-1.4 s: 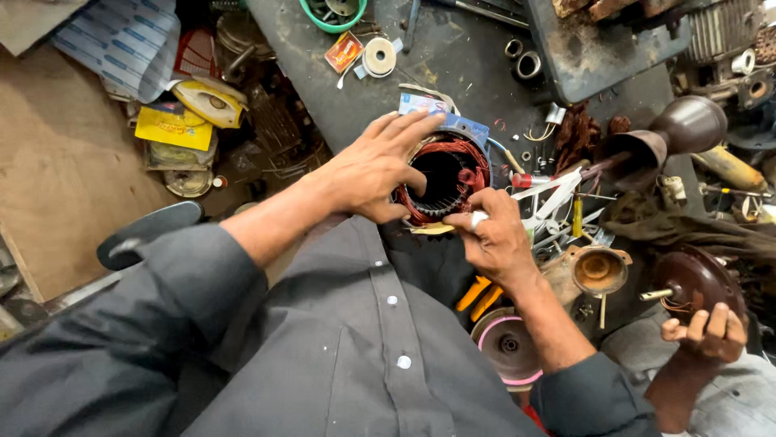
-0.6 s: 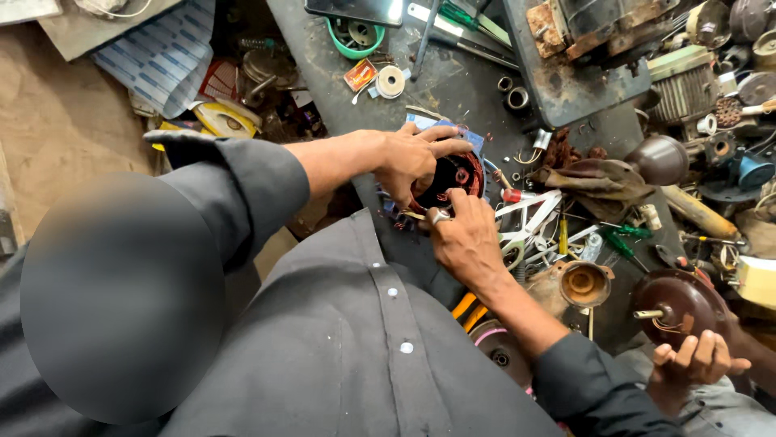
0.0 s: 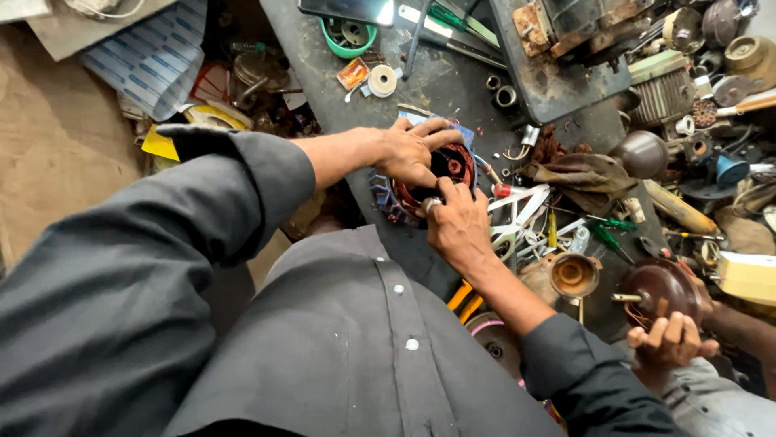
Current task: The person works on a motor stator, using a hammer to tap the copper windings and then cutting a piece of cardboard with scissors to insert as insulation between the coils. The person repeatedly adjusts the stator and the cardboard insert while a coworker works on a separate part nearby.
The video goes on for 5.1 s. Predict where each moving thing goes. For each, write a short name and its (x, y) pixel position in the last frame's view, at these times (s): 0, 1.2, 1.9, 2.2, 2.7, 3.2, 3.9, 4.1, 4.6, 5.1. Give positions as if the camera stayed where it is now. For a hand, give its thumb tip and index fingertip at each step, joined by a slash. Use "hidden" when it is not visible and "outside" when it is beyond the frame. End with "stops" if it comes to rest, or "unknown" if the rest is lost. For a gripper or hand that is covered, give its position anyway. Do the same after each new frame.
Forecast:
blue motor stator with copper windings: (430, 177) (448, 174) (448, 172) (436, 176) (447, 177) (451, 177) (439, 183) stops
yellowish cardboard insulation piece: hidden (450, 217) (452, 212) (442, 217) (446, 218) (447, 219) (444, 224) (437, 226) (428, 224) (423, 220)
left hand: (430, 192)/(421, 183) (427, 236)/(445, 211) (425, 234)/(441, 215) (427, 234)/(439, 217) (422, 229)/(439, 213) (431, 225)/(435, 218) (427, 237)/(431, 227) (422, 238)/(427, 229) (391, 233)/(410, 216) (399, 234)/(411, 218)
right hand: (431, 216)/(429, 210) (470, 234)/(462, 214) (470, 234)/(465, 212) (463, 239)/(455, 215) (464, 243)/(454, 219) (462, 230)/(458, 213) (474, 243)/(474, 228) (458, 241)/(452, 224) (450, 247)/(437, 227) (446, 246)/(428, 226)

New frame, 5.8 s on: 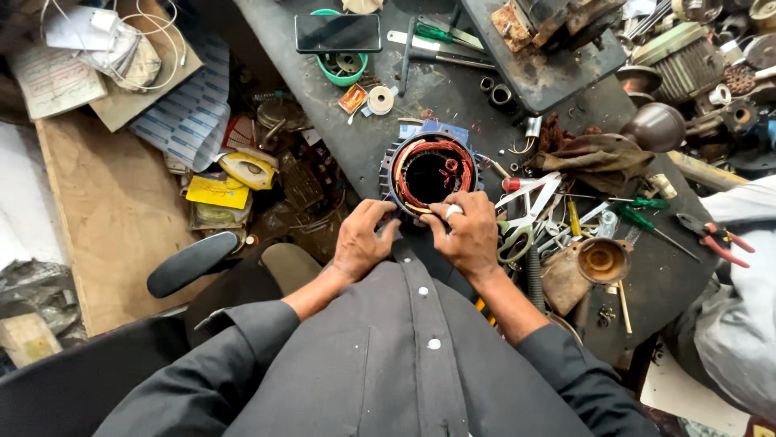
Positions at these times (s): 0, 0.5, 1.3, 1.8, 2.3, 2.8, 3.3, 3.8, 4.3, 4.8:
blue motor stator with copper windings: (433, 175) (426, 180) (422, 184) (423, 183) (424, 182) (428, 177) (437, 185) (445, 185) (447, 181) (452, 186)
left hand: (398, 219)/(394, 208) (398, 225)/(390, 216) (396, 184)/(402, 185) (378, 235)/(386, 236) (370, 173)/(380, 174) (370, 187)/(368, 173) (393, 187)/(399, 179) (401, 166)/(411, 163) (401, 204)/(411, 201) (401, 208)/(408, 203)
right hand: (424, 217)/(431, 207) (426, 217)/(428, 212) (428, 220)/(429, 213) (426, 219)/(426, 213) (429, 219)/(430, 212) (426, 222)/(434, 214) (426, 231)/(436, 215) (417, 216)/(419, 206) (418, 220)/(422, 212) (411, 219)/(415, 222)

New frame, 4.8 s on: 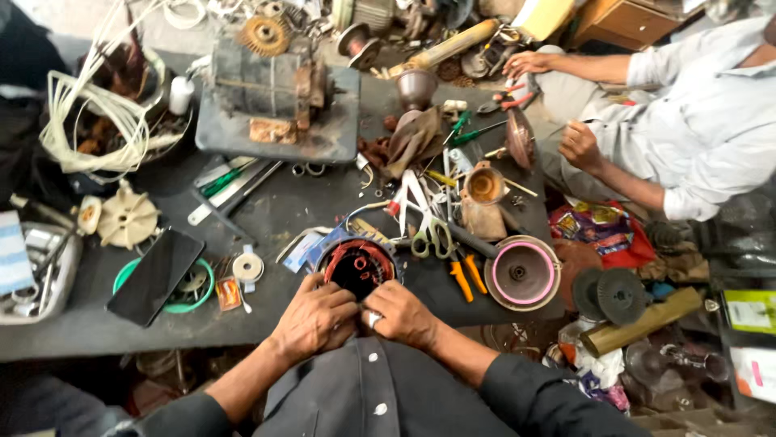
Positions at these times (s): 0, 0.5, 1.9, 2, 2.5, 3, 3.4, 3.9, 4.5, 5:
blue motor stator with copper windings: (358, 267) (356, 262) (347, 275) (343, 274) (347, 279) (347, 273) (350, 269) (349, 275) (358, 282) (355, 270)
yellowish cardboard insulation piece: hidden hidden (375, 303) (372, 302) (381, 297) (386, 285) (387, 283) (382, 285) (386, 285) (390, 286)
left hand: (352, 322)/(352, 315) (347, 311)/(347, 306) (375, 330)/(372, 308) (375, 331)/(375, 311) (378, 314)/(371, 307) (384, 291)/(375, 293) (385, 290)/(376, 292) (374, 299)/(310, 331) (394, 291)/(307, 319) (394, 296)/(305, 308)
right hand: (366, 319)/(370, 317) (362, 303)/(368, 303) (405, 293)/(379, 297) (406, 294)/(381, 299) (405, 276)/(394, 264) (409, 272)/(391, 276) (408, 275)/(391, 277) (394, 259)/(361, 215) (396, 268)/(345, 256) (401, 276)/(351, 215)

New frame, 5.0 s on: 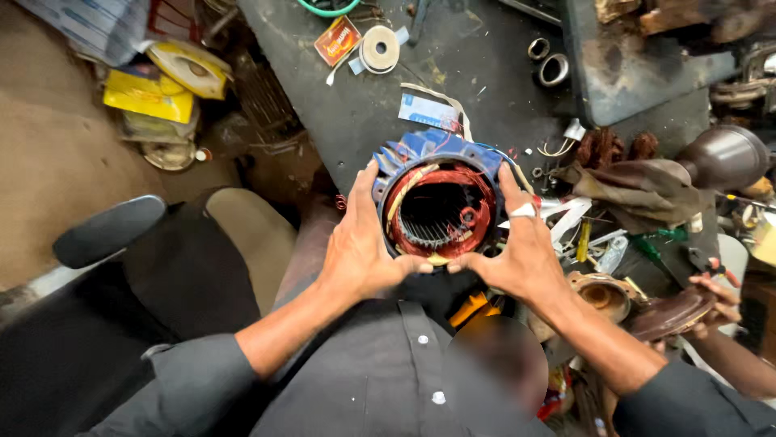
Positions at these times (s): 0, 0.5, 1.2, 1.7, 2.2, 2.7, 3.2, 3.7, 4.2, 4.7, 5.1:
blue motor stator with copper windings: (438, 203) (445, 200) (447, 206) (446, 221) (438, 201) (441, 198) (437, 202) (431, 201) (437, 197) (421, 208) (453, 234)
yellowish cardboard insulation piece: (438, 260) (449, 249) (453, 262) (430, 281) (418, 260) (428, 254) (433, 257) (435, 259) (438, 261) (446, 288) (446, 288)
left hand: (426, 268)/(364, 162) (433, 266)/(376, 161) (422, 274)/(393, 145) (383, 284)/(412, 234) (380, 259)/(408, 223) (389, 260)/(421, 213) (396, 210)/(397, 211) (411, 208)/(405, 206) (395, 225)/(408, 206) (381, 251)/(394, 235) (400, 277)/(426, 255)
right hand: (452, 264)/(510, 166) (457, 270)/(521, 166) (453, 276)/(528, 171) (439, 293)/(451, 266) (414, 278)/(428, 248) (422, 276)/(435, 246) (420, 276)/(432, 247) (418, 278)/(427, 250) (415, 276)/(432, 241) (415, 287)/(436, 266) (408, 258)/(426, 237)

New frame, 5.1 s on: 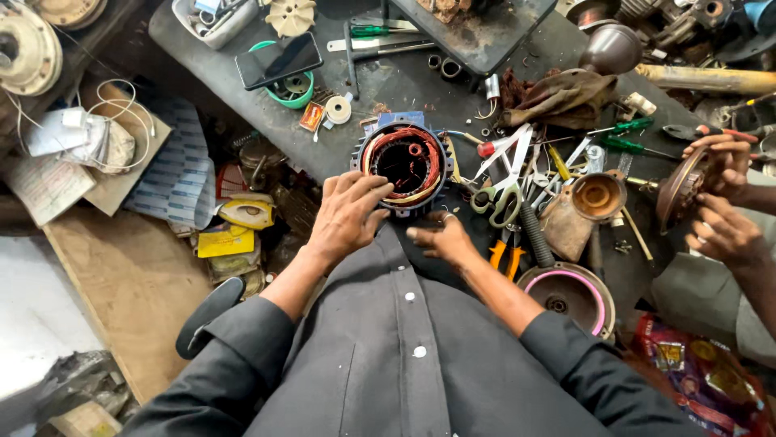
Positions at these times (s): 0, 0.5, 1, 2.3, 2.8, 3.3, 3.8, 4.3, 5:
blue motor stator with copper windings: (403, 164) (400, 156) (395, 151) (396, 176) (398, 176) (389, 169) (389, 168) (386, 161) (382, 159)
long flat metal file: hidden hidden (517, 209) (505, 227) (501, 220) (524, 234) (499, 169) (404, 135) hidden
left hand: (385, 214)/(390, 185) (379, 191)/(384, 188) (385, 185)/(385, 183) (392, 185)/(398, 177) (394, 187)/(398, 178) (387, 181)/(389, 168) (388, 180)/(390, 169) (383, 176)/(384, 167) (383, 171)/(383, 158)
right hand: (412, 231)/(427, 218) (423, 219)/(420, 223) (389, 184)/(401, 178) (530, 272)/(538, 274) (496, 263)/(513, 259) (555, 279)/(571, 274) (537, 138)/(554, 157) (452, 136)/(449, 131) (380, 193)/(402, 194)

